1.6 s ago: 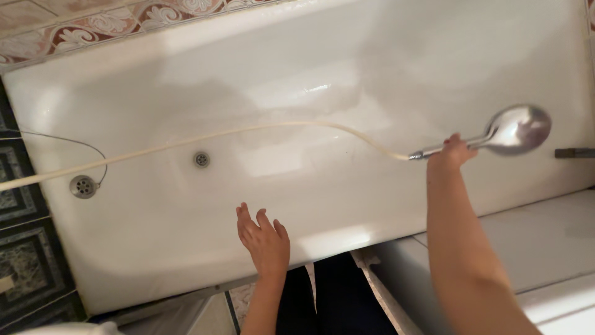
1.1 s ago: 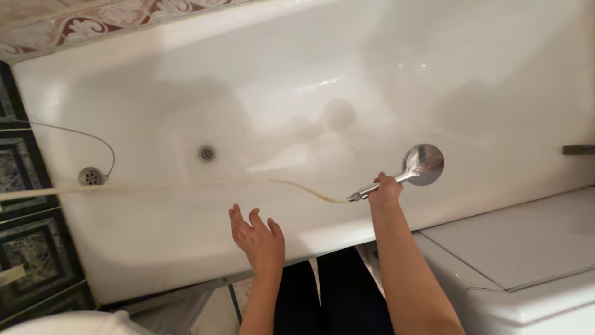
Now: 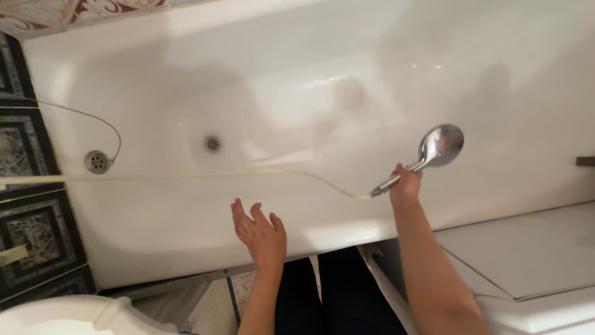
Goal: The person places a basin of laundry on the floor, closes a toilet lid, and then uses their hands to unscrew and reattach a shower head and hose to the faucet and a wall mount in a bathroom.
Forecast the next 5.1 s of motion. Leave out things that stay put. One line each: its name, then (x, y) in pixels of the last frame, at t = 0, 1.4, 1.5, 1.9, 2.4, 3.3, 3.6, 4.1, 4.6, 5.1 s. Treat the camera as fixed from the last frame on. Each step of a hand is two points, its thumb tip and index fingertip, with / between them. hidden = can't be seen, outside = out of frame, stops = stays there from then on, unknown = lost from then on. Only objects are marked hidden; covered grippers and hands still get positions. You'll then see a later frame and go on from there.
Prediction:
chrome shower head with hose: (431, 155) (277, 193) (282, 198) (308, 173) (241, 152) (196, 121) outside outside outside outside
left hand: (272, 215)/(257, 204) (225, 246)/(215, 240) (217, 255)/(205, 249) (128, 323)/(101, 318) unknown
right hand: (398, 167)/(410, 162) (305, 200)/(300, 190) (311, 202)/(303, 192) (339, 185)/(338, 176) (257, 196)/(268, 187) (218, 179)/(233, 169) (211, 67)/(223, 15) outside outside outside

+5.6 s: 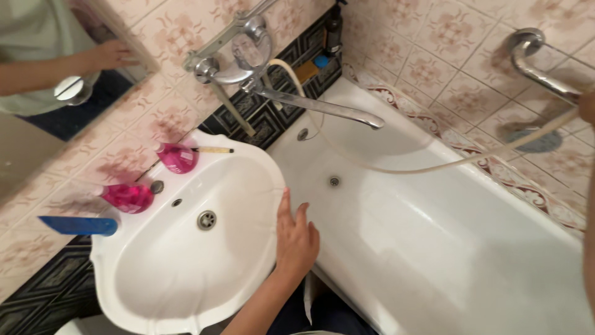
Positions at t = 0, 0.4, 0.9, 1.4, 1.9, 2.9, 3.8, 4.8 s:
chrome shower head with hose: (533, 105) (550, 111) (569, 103) outside (591, 107) outside outside (572, 150)
left hand: (310, 225)/(306, 204) (328, 230)/(328, 210) (409, 228)/(411, 216) (459, 195)/(459, 191) (557, 101)/(567, 111) (572, 113)/(561, 117) (514, 152)/(505, 147) (356, 204)/(353, 197)

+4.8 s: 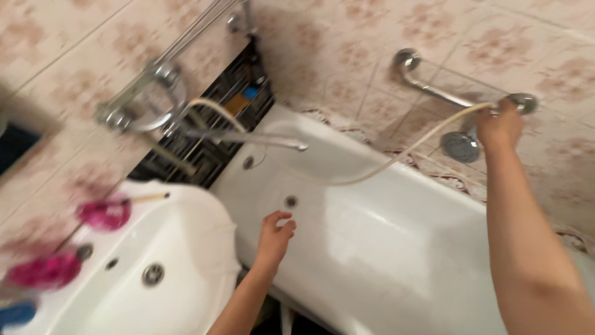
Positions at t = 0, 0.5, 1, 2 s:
chrome shower head with hose: (466, 140) (443, 154) hidden hidden
left hand: (293, 223)/(290, 217) (255, 261)/(253, 254) outside outside
right hand: (484, 111)/(498, 102) (311, 248)/(315, 230) (235, 330)/(231, 314) outside

